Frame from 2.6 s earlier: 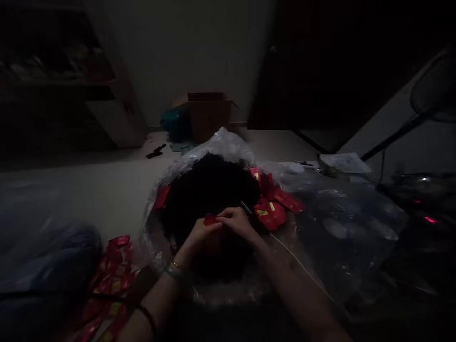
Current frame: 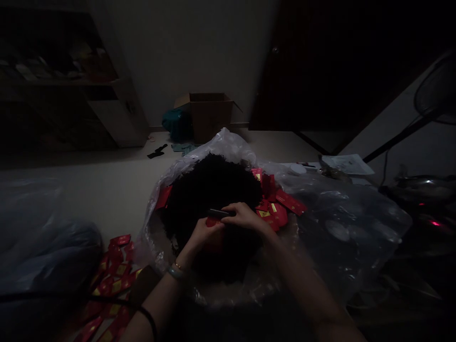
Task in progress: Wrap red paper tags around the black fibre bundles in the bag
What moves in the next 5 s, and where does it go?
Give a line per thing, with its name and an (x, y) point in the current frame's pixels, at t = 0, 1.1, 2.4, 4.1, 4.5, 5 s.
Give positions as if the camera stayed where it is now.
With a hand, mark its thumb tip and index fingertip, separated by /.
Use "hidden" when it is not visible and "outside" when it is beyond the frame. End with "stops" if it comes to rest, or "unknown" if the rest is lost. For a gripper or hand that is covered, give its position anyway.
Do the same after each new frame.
black corded heat sealer: (224, 215) (226, 217) (254, 222) stops
left hand: (226, 225)/(221, 224) (216, 215)/(217, 216) (213, 213)/(214, 220) (214, 213)/(213, 204) (216, 215)/(216, 211) (215, 217)/(214, 208)

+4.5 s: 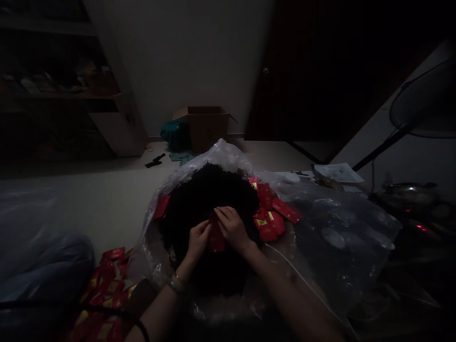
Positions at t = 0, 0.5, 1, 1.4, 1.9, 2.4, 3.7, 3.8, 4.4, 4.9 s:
red foil packet: (216, 233) (218, 224) (223, 227) (221, 235) (225, 234) (224, 234) (199, 226) (199, 224) (200, 226) (208, 220)
handful of black fibres: hidden hidden hidden hidden hidden hidden hidden hidden (219, 231) (219, 205)
left hand: (214, 224)/(214, 220) (213, 226)/(212, 217) (218, 229)/(221, 223) (221, 242)/(219, 222) (222, 241)/(224, 230) (222, 243)/(224, 231) (206, 228)/(198, 218) (205, 227)/(197, 217) (207, 228)/(200, 218) (214, 224)/(208, 211)
right hand: (219, 220)/(211, 208) (223, 220)/(219, 221) (226, 227)/(222, 230) (222, 246)/(218, 240) (217, 237)/(216, 240) (221, 235)/(218, 242) (206, 244)/(206, 215) (211, 251)/(206, 223) (222, 237)/(215, 226) (218, 213)/(212, 205)

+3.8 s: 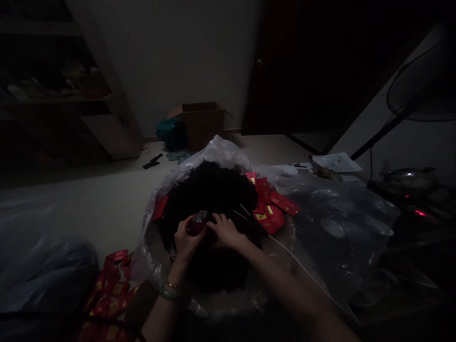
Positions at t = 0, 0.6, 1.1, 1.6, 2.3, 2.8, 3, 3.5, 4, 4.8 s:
red foil packet: (197, 223) (199, 225) (207, 219) (204, 221) (204, 222) (203, 223) (202, 223) (208, 224) (209, 226) (212, 232)
handful of black fibres: hidden (218, 229) (216, 203) (209, 206) hidden hidden hidden hidden hidden hidden
left hand: (204, 226)/(195, 216) (206, 227)/(198, 217) (213, 222)/(206, 210) (212, 222)/(203, 210) (213, 225)/(203, 213) (212, 224)/(204, 214) (212, 223)/(202, 212) (212, 222)/(209, 219) (210, 221)/(206, 214) (222, 237)/(216, 229)
right hand: (211, 249)/(206, 221) (222, 234)/(215, 224) (216, 211)/(209, 203) (209, 211)/(200, 199) (212, 229)/(211, 225) (207, 236)/(204, 227) (210, 221)/(204, 213) (217, 215)/(211, 215) (212, 220)/(209, 216) (215, 205)/(208, 202)

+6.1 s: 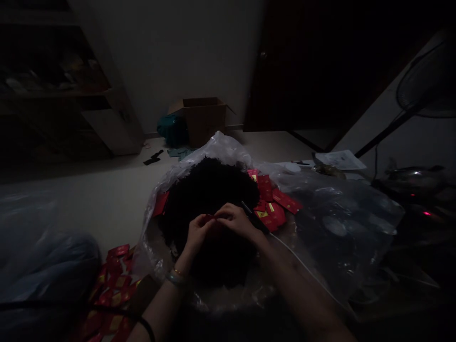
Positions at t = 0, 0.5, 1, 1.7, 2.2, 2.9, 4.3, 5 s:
red foil packet: (212, 227) (214, 227) (215, 226) (215, 236) stops
black corded heat sealer: (252, 216) (252, 216) (252, 216) (252, 216) (252, 216) (229, 219) (224, 220) (224, 218)
left hand: (215, 220)/(214, 219) (218, 228)/(215, 223) (215, 226)/(217, 227) (212, 220)/(206, 210) (223, 232)/(222, 227) (226, 235)/(224, 229) (224, 232)/(222, 225) (222, 226)/(220, 221)
right hand: (218, 220)/(214, 217) (222, 229)/(220, 224) (220, 231)/(220, 229) (216, 220)/(216, 221) (228, 212)/(228, 208) (229, 227)/(223, 213) (223, 224)/(217, 217) (225, 223)/(219, 217)

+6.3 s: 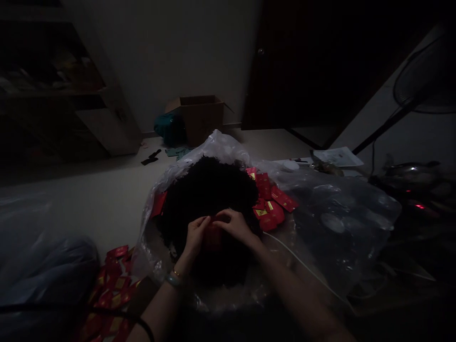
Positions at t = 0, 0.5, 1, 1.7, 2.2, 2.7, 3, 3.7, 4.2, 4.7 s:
red foil packet: (212, 236) (220, 226) (275, 211) (273, 213) stops
red foil packet: hidden hidden hidden (265, 200) (220, 217) (219, 217) (220, 218) (219, 216) (219, 219) (223, 220)
left hand: (213, 217)/(214, 220) (202, 211)/(213, 213) (207, 214)/(213, 214) (216, 221)/(215, 213) (218, 220)/(221, 226) (219, 221)/(222, 225) (219, 223)/(221, 226) (218, 222)/(221, 224) (212, 218)/(212, 213) (214, 221)/(214, 219)
right hand: (217, 220)/(217, 216) (226, 207)/(225, 212) (246, 198)/(244, 193) (268, 196)/(261, 196) (229, 212)/(223, 202) (227, 210)/(222, 203) (228, 207)/(226, 204) (226, 212)/(223, 203) (226, 218)/(223, 223) (221, 227)/(222, 223)

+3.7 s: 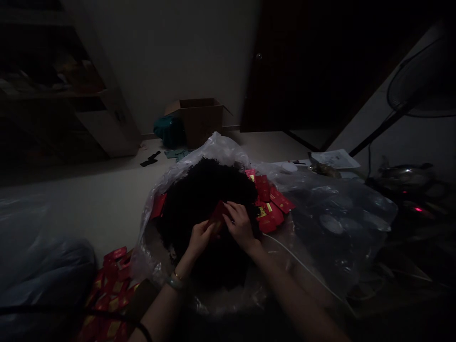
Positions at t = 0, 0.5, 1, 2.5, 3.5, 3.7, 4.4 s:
red foil packet: (217, 218) (218, 221) (222, 222) (220, 226) (209, 220) stops
left hand: (217, 223)/(220, 226) (211, 219)/(210, 215) (213, 222)/(213, 221) (220, 233)/(221, 218) (213, 224)/(206, 211) stops
right hand: (225, 213)/(222, 205) (224, 219)/(222, 224) (220, 229)/(221, 224) (219, 216)/(213, 227) (230, 229)/(229, 209) (220, 257)/(213, 223) (228, 243)/(223, 230)

